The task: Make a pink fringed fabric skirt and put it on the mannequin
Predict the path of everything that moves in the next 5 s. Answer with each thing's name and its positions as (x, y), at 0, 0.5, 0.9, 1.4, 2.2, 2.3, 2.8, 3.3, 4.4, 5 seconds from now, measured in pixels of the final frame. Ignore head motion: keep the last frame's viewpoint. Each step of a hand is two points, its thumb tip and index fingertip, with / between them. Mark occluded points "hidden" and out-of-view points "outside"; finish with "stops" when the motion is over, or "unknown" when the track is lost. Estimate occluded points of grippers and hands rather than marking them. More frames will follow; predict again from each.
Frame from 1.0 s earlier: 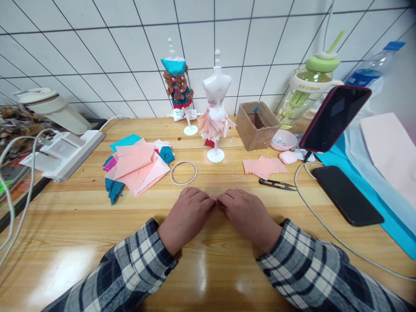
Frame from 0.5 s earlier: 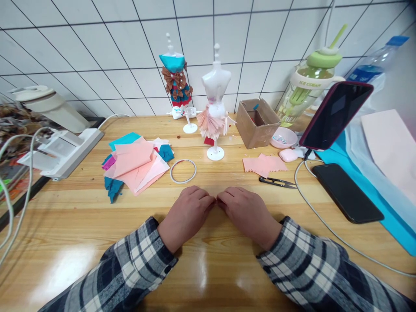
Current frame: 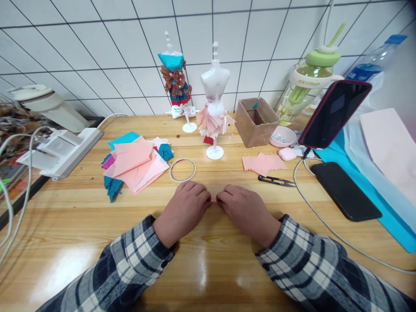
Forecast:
small folded pink fabric piece: (214, 200) (213, 198) (214, 199) (213, 193) (212, 211) (211, 213) (214, 212) (215, 201) (210, 204) (212, 207)
left hand: (212, 200)/(207, 203) (211, 203)/(211, 204) (214, 200)/(213, 194) (216, 196)/(215, 189) (214, 207)/(211, 176) (213, 207)/(213, 178) (214, 206)/(215, 183) (208, 201)/(215, 201) stops
right hand: (220, 200)/(222, 205) (217, 207)/(216, 202) (220, 199)/(215, 201) (217, 195)/(211, 195) (216, 206)/(212, 200) (216, 209)/(212, 203) (220, 202)/(216, 203) (218, 201)/(216, 203) (243, 178)/(242, 180) (250, 182)/(249, 185)

